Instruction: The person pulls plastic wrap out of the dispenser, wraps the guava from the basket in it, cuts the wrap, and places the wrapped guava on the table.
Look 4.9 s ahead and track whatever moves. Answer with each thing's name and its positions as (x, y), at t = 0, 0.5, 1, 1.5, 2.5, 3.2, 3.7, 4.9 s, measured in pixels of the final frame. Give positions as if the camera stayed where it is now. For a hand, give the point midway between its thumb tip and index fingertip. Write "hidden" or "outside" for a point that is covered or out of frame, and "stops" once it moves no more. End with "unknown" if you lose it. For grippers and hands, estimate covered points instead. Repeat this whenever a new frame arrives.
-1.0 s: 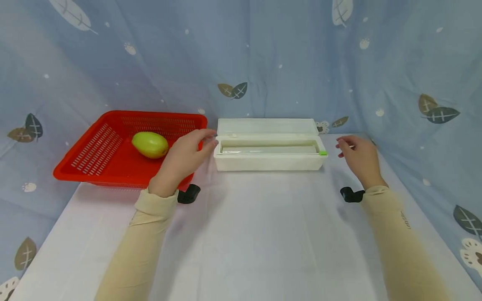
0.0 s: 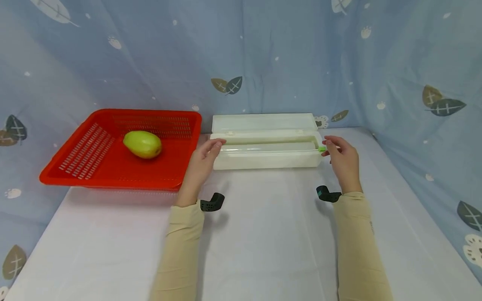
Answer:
left hand: (220, 143) (219, 146) (227, 153) (228, 151) (224, 148) (224, 146) (224, 144) (224, 163)
right hand: (327, 137) (312, 144) (307, 150) (306, 151) (310, 147) (314, 142) (316, 141) (316, 157)

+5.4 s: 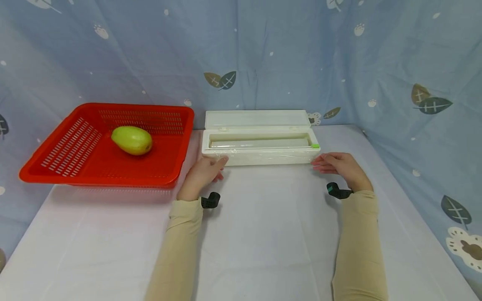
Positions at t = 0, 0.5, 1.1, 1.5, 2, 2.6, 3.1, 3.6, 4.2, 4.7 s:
clear plastic wrap: (263, 153) (264, 154) (262, 151) (260, 147) (262, 147) (264, 147) (265, 145) stops
left hand: (221, 166) (226, 161) (225, 157) (218, 159) (218, 159) (216, 154) (214, 150) (214, 146) (212, 144) (210, 143)
right hand: (318, 158) (307, 158) (305, 155) (310, 154) (315, 153) (318, 147) (322, 141) (327, 139) (332, 138) (335, 135)

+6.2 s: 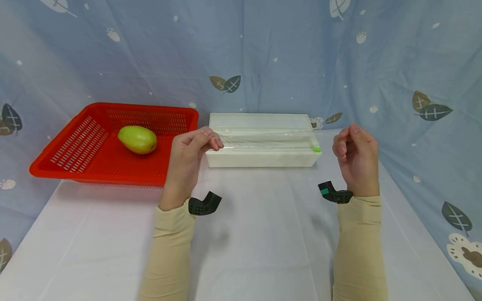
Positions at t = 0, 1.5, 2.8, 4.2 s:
clear plastic wrap: (270, 140) (273, 139) (271, 144) (268, 184)
left hand: (210, 139) (207, 136) (200, 147) (215, 220)
right hand: (346, 133) (358, 133) (355, 140) (330, 221)

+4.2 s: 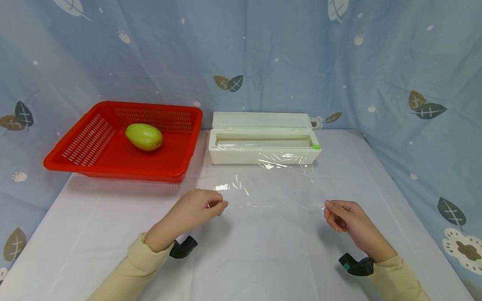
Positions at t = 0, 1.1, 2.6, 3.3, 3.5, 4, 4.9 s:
clear plastic wrap: (269, 178) (271, 187) (279, 168) (272, 202) (270, 205) (268, 205) (266, 205)
left hand: (219, 211) (211, 226) (208, 182) (209, 253) (208, 263) (208, 267) (212, 259)
right hand: (328, 214) (351, 222) (376, 200) (356, 248) (342, 258) (330, 269) (323, 267)

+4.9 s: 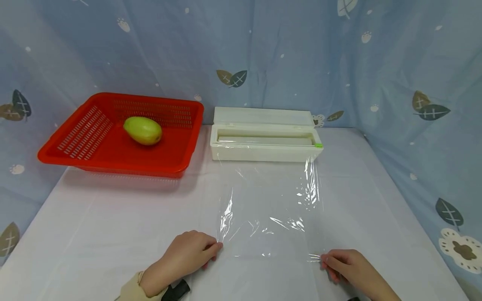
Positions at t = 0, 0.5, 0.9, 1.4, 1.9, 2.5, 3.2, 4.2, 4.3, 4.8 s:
left hand: (214, 257) (210, 255) (210, 255) (211, 256) (211, 257) (211, 258) (207, 259) (177, 160) (174, 147) (165, 115)
right hand: (324, 266) (323, 269) (324, 268) (331, 267) (338, 252) (324, 258) (323, 257) stops

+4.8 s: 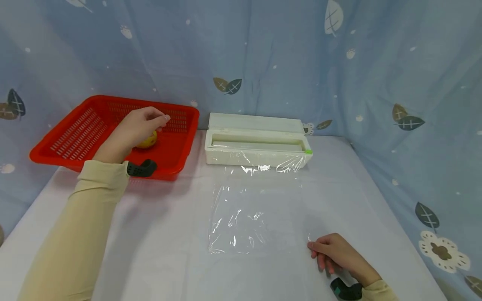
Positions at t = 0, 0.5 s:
left hand: (164, 118) (144, 111)

